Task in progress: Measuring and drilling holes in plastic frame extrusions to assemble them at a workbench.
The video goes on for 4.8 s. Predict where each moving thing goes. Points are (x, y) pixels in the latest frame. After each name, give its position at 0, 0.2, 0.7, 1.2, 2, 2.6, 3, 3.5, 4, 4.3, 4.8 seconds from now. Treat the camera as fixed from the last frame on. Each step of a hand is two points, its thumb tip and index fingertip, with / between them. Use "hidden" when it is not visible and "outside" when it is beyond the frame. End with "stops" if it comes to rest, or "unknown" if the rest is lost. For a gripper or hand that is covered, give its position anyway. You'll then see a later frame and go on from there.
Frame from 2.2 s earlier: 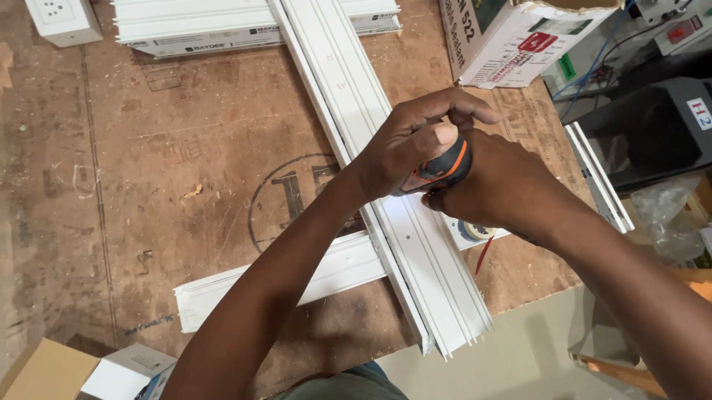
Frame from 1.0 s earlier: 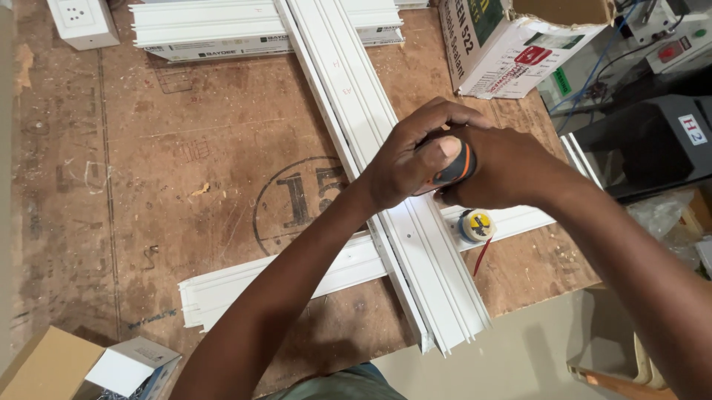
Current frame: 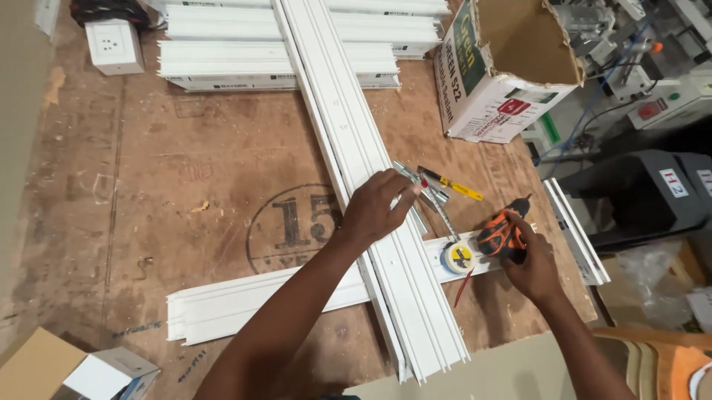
long white plastic frame extrusion: (350, 139) (350, 139) (363, 135) (347, 125) (354, 105) (346, 132) (343, 142) (347, 154) (353, 153) (354, 150) (351, 146)
short metal reinforcement channel: (418, 220) (418, 220) (418, 220) (418, 220) (418, 220) (418, 220) (418, 220) (418, 220) (405, 209) (408, 207) (461, 267)
left hand: (418, 190)/(409, 188) (420, 198)/(412, 190) (389, 175)/(335, 149) (397, 187)/(321, 167) (408, 162)/(345, 116) (349, 167)/(310, 142) (330, 160)/(305, 149) (358, 179)/(314, 162) (349, 182)/(320, 164) stops
right hand: (503, 259)/(508, 212) (500, 262)/(516, 215) (462, 300)/(466, 287) (429, 317)/(423, 302) (406, 323)/(441, 295) (359, 346)/(381, 305) (394, 344)/(414, 315) (441, 265)/(449, 239) (408, 227)/(415, 220) (411, 224)/(419, 213) (495, 273)/(492, 271)

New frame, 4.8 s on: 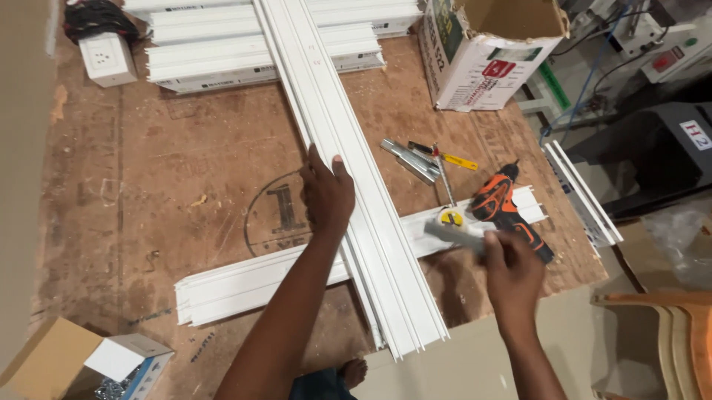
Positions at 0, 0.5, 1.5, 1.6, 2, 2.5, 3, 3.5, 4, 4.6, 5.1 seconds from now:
short metal reinforcement channel: (454, 234) (461, 373) (434, 349) (433, 345) hidden hidden hidden hidden hidden hidden hidden
blue and yellow tape measure: (451, 219) (451, 219) (451, 219) (451, 219) (451, 219) (451, 219) (451, 219) (451, 219) (452, 222) (482, 289) outside
right hand: (487, 236)/(485, 236) (499, 398)/(491, 396) (446, 363)/(444, 349) (441, 354)/(441, 340) (434, 342)/(434, 333) (433, 339)/(432, 333) (431, 332)/(426, 322) (447, 335)/(448, 322) (434, 232)/(467, 210) (487, 302)/(494, 264) outside

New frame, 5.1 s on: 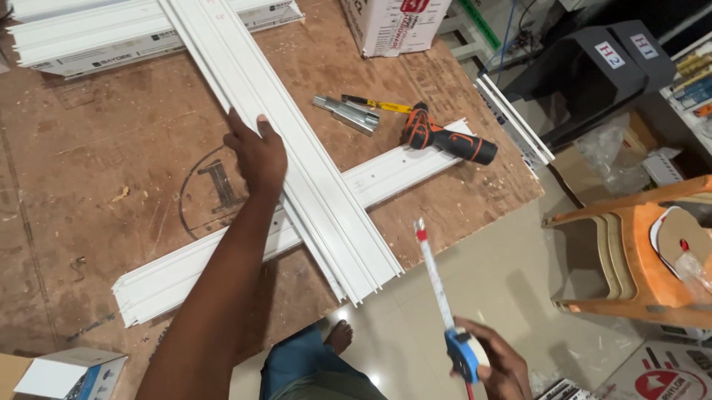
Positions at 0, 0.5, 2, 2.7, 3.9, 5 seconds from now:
long white plastic frame extrusion: (258, 91) (258, 92) (258, 92) (251, 95) (261, 102) (269, 103)
blue and yellow tape measure: (466, 353) (455, 398) (429, 338) (404, 299) hidden (436, 318)
left hand: (261, 120)/(227, 109) (261, 118)/(227, 108) (263, 118)/(230, 108) (262, 118)/(227, 107) (260, 131)/(231, 119) (220, 294)/(219, 283)
right hand: (482, 366)/(464, 323) (467, 395)/(454, 378) (437, 344)/(431, 304) (412, 304)/(418, 266) (484, 371)/(486, 339) (452, 323)/(447, 288)

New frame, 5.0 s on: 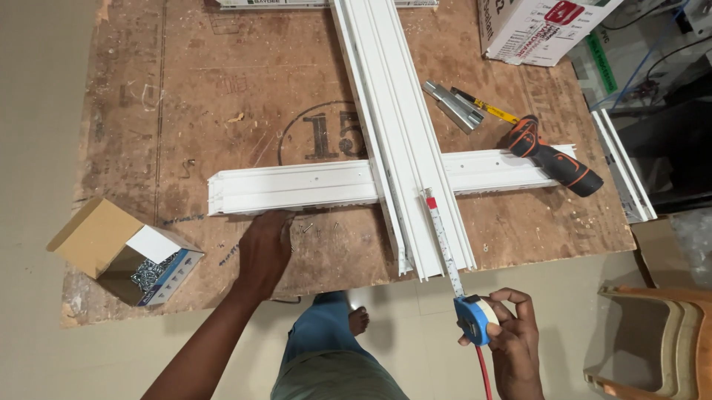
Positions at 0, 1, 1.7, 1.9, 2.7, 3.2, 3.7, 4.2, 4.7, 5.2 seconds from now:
blue and yellow tape measure: (475, 319) (474, 311) (470, 308) (469, 308) (466, 304) (466, 305) (465, 305) (464, 304) (462, 303) (462, 294)
left hand: (287, 224)/(289, 216) (108, 283)/(108, 273) (140, 286)/(145, 273) (139, 291)/(143, 275) (129, 295)/(146, 281) (158, 269)/(152, 259) (284, 240)/(284, 235) (271, 235)/(278, 226) (268, 249)/(269, 245) (284, 232)/(281, 227)
right hand: (492, 327)/(495, 294) (490, 318)/(494, 288) (486, 314)/(490, 286) (485, 313)/(489, 285) (483, 311)/(486, 283) (482, 310)/(486, 282) (480, 308)/(485, 285) (480, 311)/(483, 285) (481, 313)/(483, 284) (482, 306)/(483, 278)

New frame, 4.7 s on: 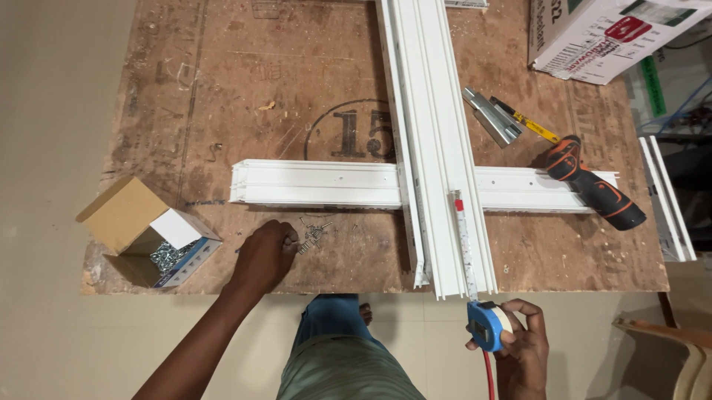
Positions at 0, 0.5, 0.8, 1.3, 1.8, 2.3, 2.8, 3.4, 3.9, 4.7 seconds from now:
orange and black cordless drill: (583, 180) (583, 180) (583, 180) (583, 180) (583, 180) (583, 180) (583, 180) (567, 166) (576, 167) (566, 205)
blue and yellow tape measure: (487, 326) (488, 317) (484, 316) (479, 308) (482, 311) (496, 320) (510, 169) (493, 151) stops
single small screw: hidden hidden (372, 193) (432, 167) (447, 169) (448, 170) (449, 169) (449, 174) (449, 176) (455, 174)
left hand: (291, 244)/(292, 240) (311, 230)/(308, 225) (382, 195)/(384, 188) (442, 174)/(446, 170) (448, 177)/(459, 167) (448, 179)/(468, 165) (449, 181)/(477, 148) (451, 182)/(478, 148) (452, 179)/(480, 145) (453, 188)/(483, 144)
right hand: (504, 337)/(508, 306) (506, 330)/(509, 300) (502, 328)/(508, 299) (494, 329)/(504, 303) (496, 334)/(507, 309) (511, 346)/(522, 322) (499, 197)/(536, 181) (567, 179)/(591, 132) (566, 169)/(582, 128) (530, 200)/(537, 167)

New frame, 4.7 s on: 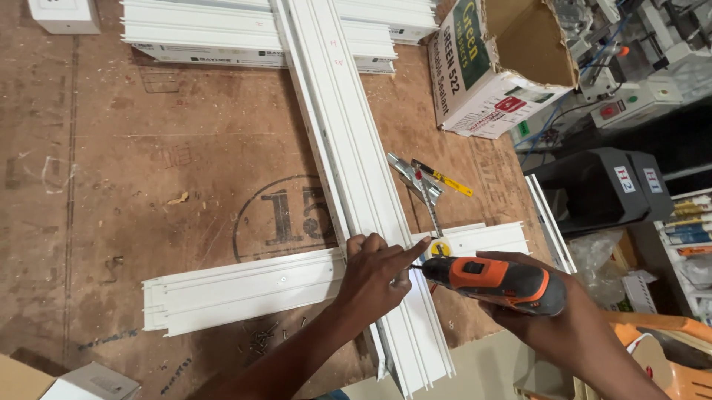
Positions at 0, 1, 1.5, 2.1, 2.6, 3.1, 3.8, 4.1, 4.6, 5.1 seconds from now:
orange and black cordless drill: (501, 281) (491, 273) (484, 261) (508, 266) (505, 272) (494, 280) (490, 276) (490, 265) (474, 259) (475, 257)
left hand: (403, 279)/(428, 239) (403, 279)/(430, 241) (432, 234)/(428, 197) (528, 243)/(549, 253) (519, 241)/(543, 243) (501, 257)/(528, 250) (487, 258)/(521, 244) (491, 258)/(511, 232) (283, 349)/(286, 339) (279, 342)/(283, 337)
right hand: (484, 307)/(483, 268) (479, 301)/(472, 267) (474, 293)/(461, 254) (474, 300)/(484, 274) (473, 300)/(481, 281) (473, 306)/(481, 277) (475, 304)/(474, 268) (481, 305)/(482, 266) (480, 297)/(464, 255) (472, 296)/(461, 255)

